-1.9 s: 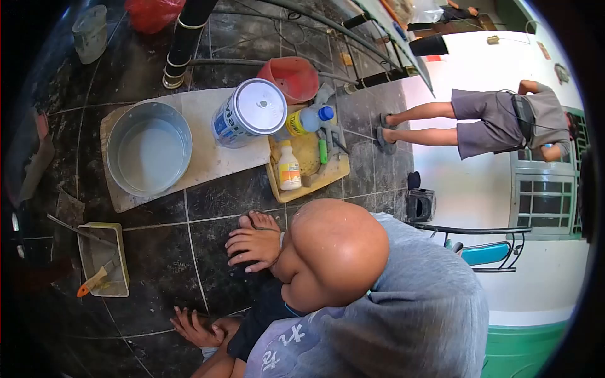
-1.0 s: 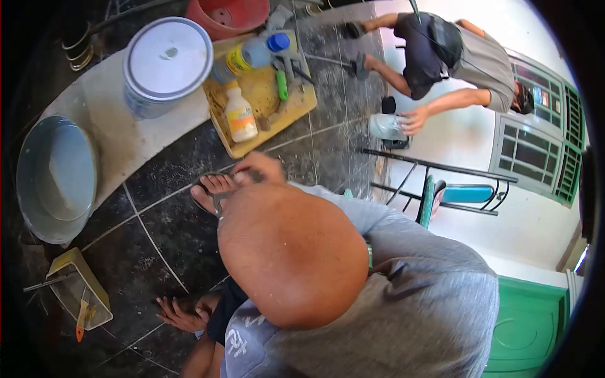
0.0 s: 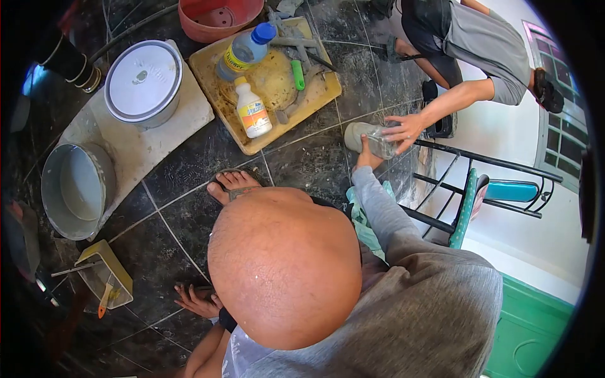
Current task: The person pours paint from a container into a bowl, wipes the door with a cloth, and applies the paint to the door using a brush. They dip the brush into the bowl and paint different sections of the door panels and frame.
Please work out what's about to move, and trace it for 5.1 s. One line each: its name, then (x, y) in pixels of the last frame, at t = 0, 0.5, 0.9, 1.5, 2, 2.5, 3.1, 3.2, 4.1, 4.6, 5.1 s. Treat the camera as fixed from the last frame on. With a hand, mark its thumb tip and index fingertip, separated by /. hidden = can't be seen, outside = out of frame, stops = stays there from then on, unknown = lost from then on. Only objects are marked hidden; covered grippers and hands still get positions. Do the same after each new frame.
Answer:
grey paint pot: (78, 190) (78, 190) (78, 190) (78, 190) (76, 192) (81, 174) (78, 192) (80, 186) (65, 182) hidden hidden
paint-smeared clear plastic tub: (371, 140) (303, 123) (142, 330) outside (139, 360) (137, 372) (135, 374) (135, 375) (126, 370) (79, 332) (56, 288)
left hand: (210, 293)/(189, 284) (201, 297)/(186, 292) (195, 291)/(126, 277) (172, 258)/(129, 271) (172, 252)/(130, 263) (173, 257)/(131, 270) (168, 257)/(127, 271) (167, 257)/(127, 270) (156, 265)/(116, 282) (105, 263)/(68, 291) (90, 236)/(50, 266)
right hand: (361, 135)/(384, 140) (292, 164)/(313, 97) (193, 290)/(124, 268) (23, 184)/(30, 155) (47, 186)/(48, 178) (53, 153)/(58, 143) (45, 174)/(50, 162) (47, 164)/(52, 153) (45, 151)/(44, 150) unknown

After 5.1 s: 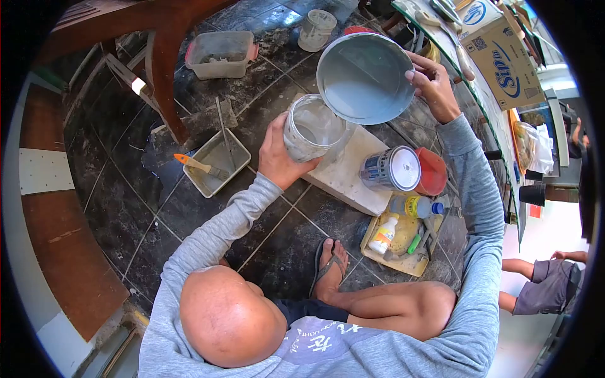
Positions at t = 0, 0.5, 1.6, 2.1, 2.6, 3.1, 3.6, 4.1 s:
grey paint pot: (365, 78) (360, 78) (364, 81) (362, 78) (364, 79) (368, 79) (336, 113) (329, 124)
paint-smeared clear plastic tub: (315, 128) (315, 123) (316, 126) (315, 124) (315, 125) (305, 128) (267, 158) (243, 163)
left hand: (316, 158)/(288, 112) (319, 153)/(288, 109) (321, 155)/(293, 110) (319, 154)/(290, 110) (320, 154)/(290, 109) (315, 158)/(280, 114) (282, 195)/(256, 142) (269, 207)/(242, 150)
right hand: (406, 74)/(399, 53) (402, 77)/(396, 47) (407, 86)/(401, 51) (405, 84)/(399, 50) (407, 85)/(401, 50) (410, 75)/(396, 70) (360, 93)/(351, 99) (347, 99)/(336, 104)

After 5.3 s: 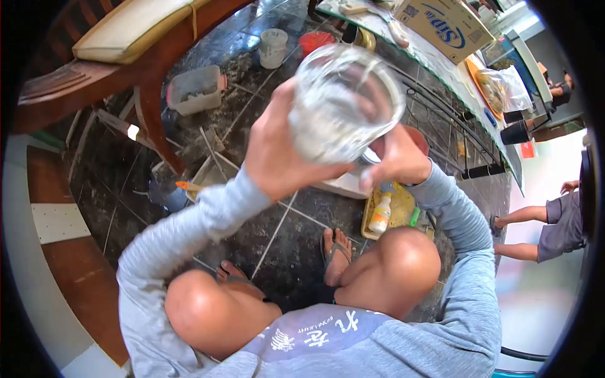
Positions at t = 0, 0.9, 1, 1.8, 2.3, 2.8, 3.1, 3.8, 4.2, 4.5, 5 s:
paint-smeared clear plastic tub: (345, 104) (540, 264) (539, 269) (466, 255) (468, 254) hidden hidden hidden hidden hidden hidden
orange-handled paintbrush: (191, 187) (191, 187) (191, 187) (191, 187) (196, 189) hidden hidden hidden (213, 170) (214, 172) (225, 178)
left hand: (350, 163)/(311, 76) (185, 143)/(185, 142) (163, 159)/(164, 156) (162, 207)/(154, 202) (177, 189)/(168, 182) (196, 178)/(189, 174) (198, 170)/(191, 165) (203, 270)/(189, 262) (228, 285)/(215, 267) (206, 298)/(201, 287) (222, 347)/(223, 344)
right hand: (358, 185)/(352, 73) (544, 253)/(539, 265) (543, 259)/(538, 278) (470, 242)/(475, 251) (469, 255)/(471, 260) (331, 169)/(323, 146) (207, 178)/(197, 163) (222, 138)/(220, 132) (204, 174)/(208, 164) (209, 179)/(207, 171) (222, 189)/(216, 185)

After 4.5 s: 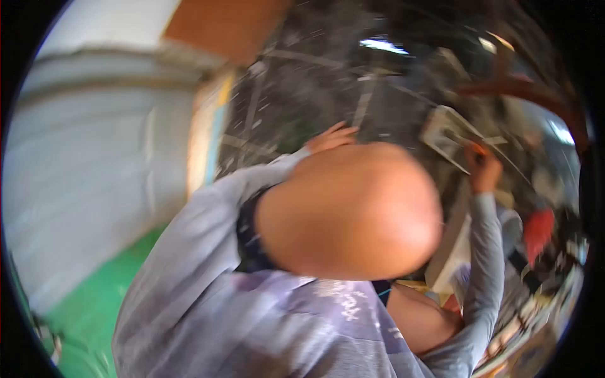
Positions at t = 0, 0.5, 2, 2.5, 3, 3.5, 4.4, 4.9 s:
orange-handled paintbrush: (468, 146) (455, 151) (448, 137) (454, 155) stops
black and tan patterned cloth: hidden hidden (263, 167) (254, 144) (291, 100) (291, 100) hidden hidden
left hand: (356, 174)/(366, 161) (256, 173)/(258, 169) (260, 167)/(255, 160) (280, 109)/(275, 112) (406, 89)/(400, 61) (386, 108)/(381, 68) (299, 96)/(298, 86) (314, 95)/(316, 88)
right hand: (467, 146)/(472, 142) (450, 153)/(452, 144) (451, 144)/(447, 132) (470, 107)/(475, 129) (433, 77)/(396, 53) (411, 72)/(359, 58) (294, 86)/(297, 74) (313, 77)/(321, 65)

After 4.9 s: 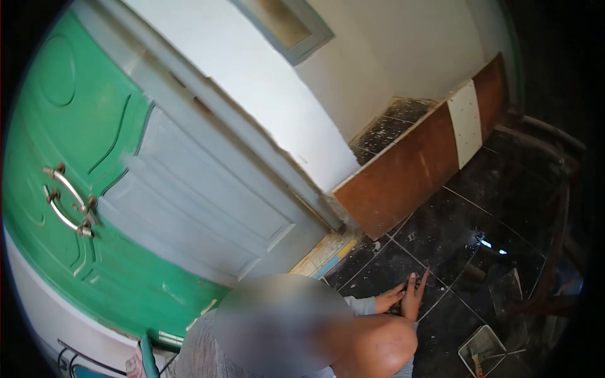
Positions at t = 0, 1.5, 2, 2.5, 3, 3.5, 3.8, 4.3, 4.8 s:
orange-handled paintbrush: (477, 365) (477, 365) (477, 365) (480, 354) (491, 348) (488, 348) (488, 341) (488, 352) (459, 327)
black and tan patterned cloth: hidden hidden (392, 295) (408, 312) (420, 307) (437, 306) (439, 305) (439, 305) (437, 319)
left hand: (402, 289)/(407, 284) (401, 310)/(408, 291) (379, 288)/(377, 274) (419, 295)/(417, 298) (417, 294)/(428, 295) (439, 287)/(447, 288) (442, 283)/(449, 285) (440, 280)/(446, 285) (449, 306)/(453, 307)
right hand: (409, 277)/(419, 269) (436, 294)/(433, 297) (477, 339)/(492, 333) (482, 359)/(487, 357) (488, 351)/(494, 350) (486, 350)/(491, 351) (487, 342)/(491, 344) (486, 357)/(491, 358) (459, 332)/(463, 332)

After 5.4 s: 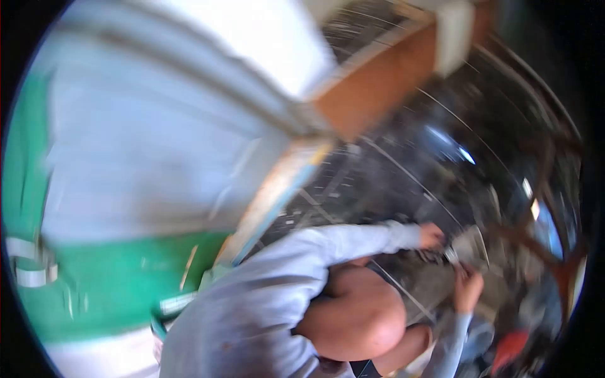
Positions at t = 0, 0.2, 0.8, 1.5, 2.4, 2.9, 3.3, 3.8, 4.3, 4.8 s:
orange-handled paintbrush: (456, 261) (472, 258) (233, 275) (86, 220) (78, 220) (88, 209) (68, 200) (52, 226) (91, 235) (117, 231)
black and tan patterned cloth: (433, 253) (418, 235) (273, 303) stops
left hand: (437, 246)/(438, 244) (432, 215)/(427, 215) (255, 266)/(256, 237) (166, 293)/(160, 287) stops
right hand: (457, 267)/(460, 265) (478, 270)/(483, 267) (250, 305)/(245, 290) (86, 242)/(91, 229) (76, 238)/(80, 226) (83, 229)/(90, 215) (66, 224)/(72, 207) (58, 246)/(60, 240) (91, 248)/(96, 242) (119, 249)/(122, 238)

